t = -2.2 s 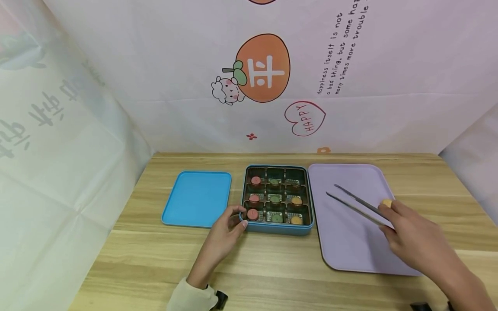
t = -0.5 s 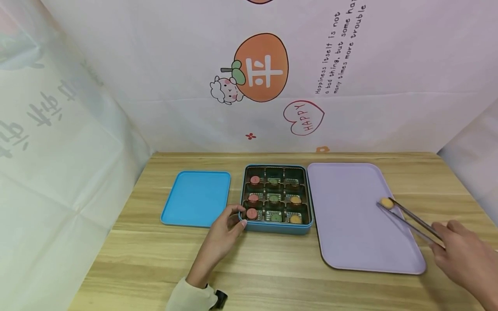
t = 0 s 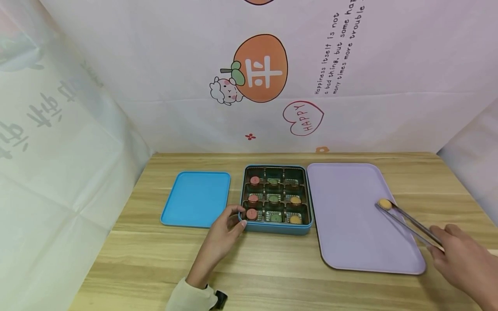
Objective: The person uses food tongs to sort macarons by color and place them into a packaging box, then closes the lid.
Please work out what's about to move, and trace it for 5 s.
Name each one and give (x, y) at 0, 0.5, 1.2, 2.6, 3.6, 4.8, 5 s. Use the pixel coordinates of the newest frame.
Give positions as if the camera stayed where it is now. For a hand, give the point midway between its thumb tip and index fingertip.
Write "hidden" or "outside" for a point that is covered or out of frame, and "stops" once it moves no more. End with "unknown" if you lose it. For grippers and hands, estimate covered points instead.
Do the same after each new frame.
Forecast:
metal food tongs: (422, 232) (421, 231) (411, 225) (336, 193) (330, 193) (349, 196) (364, 196)
yellow macaron: (385, 204) (384, 203) (374, 197) (300, 175) (293, 182) stops
right hand: (437, 239) (435, 239) (425, 233) (346, 199) (339, 198) (357, 201) (373, 204)

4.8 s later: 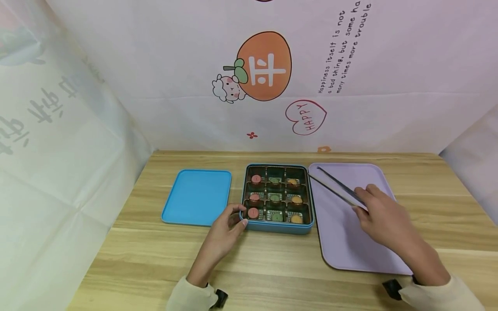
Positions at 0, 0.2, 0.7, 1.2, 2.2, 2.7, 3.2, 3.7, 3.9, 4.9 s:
metal food tongs: (352, 196) (367, 197) (411, 206) (429, 216) (430, 225) (432, 226) (434, 229) stops
left hand: (251, 215) (251, 215) (252, 215) (251, 215) (252, 215) (251, 215) (250, 212) (232, 207) (216, 205) (169, 203)
right hand: (359, 202) (375, 204) (422, 214) (443, 221) (438, 233) (440, 226) (398, 202) (312, 194) (280, 193) (222, 185)

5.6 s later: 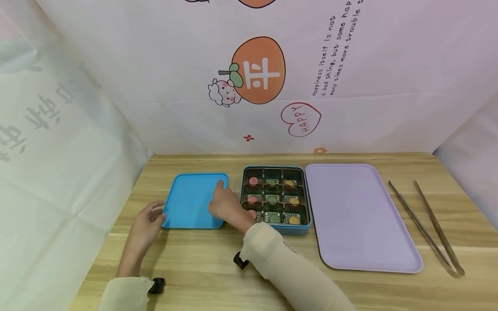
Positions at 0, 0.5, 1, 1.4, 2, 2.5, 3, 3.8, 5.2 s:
blue square box lid: (195, 200) (192, 204) (187, 203) (183, 196) (193, 187) (222, 182) (246, 188) (257, 174) (270, 180)
left hand: (170, 207) (166, 211) (156, 211) (150, 208) (159, 201) (188, 192) (214, 192) (223, 177) (237, 177)
right hand: (221, 189) (222, 191) (218, 190) (221, 187) (233, 180) (260, 178) (285, 181) (301, 167) (311, 179)

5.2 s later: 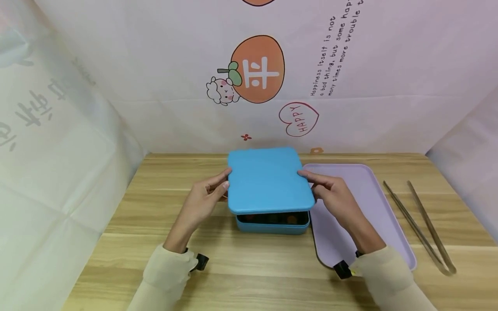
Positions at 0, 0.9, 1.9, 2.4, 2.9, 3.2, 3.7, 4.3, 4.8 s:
blue square box lid: (269, 180) (272, 189) (273, 194) stops
left hand: (235, 176) (248, 184) (249, 188) (254, 201) (254, 204) (254, 206) (256, 202) (265, 182) (266, 181)
right hand: (310, 178) (310, 188) (311, 190) (303, 202) (298, 205) (297, 208) (296, 194) (285, 178) (279, 181)

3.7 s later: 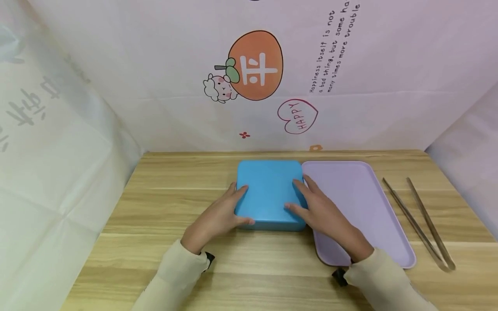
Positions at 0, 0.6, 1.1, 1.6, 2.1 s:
left hand: (255, 201) (264, 180) stops
right hand: (295, 193) (284, 176) (278, 179) stops

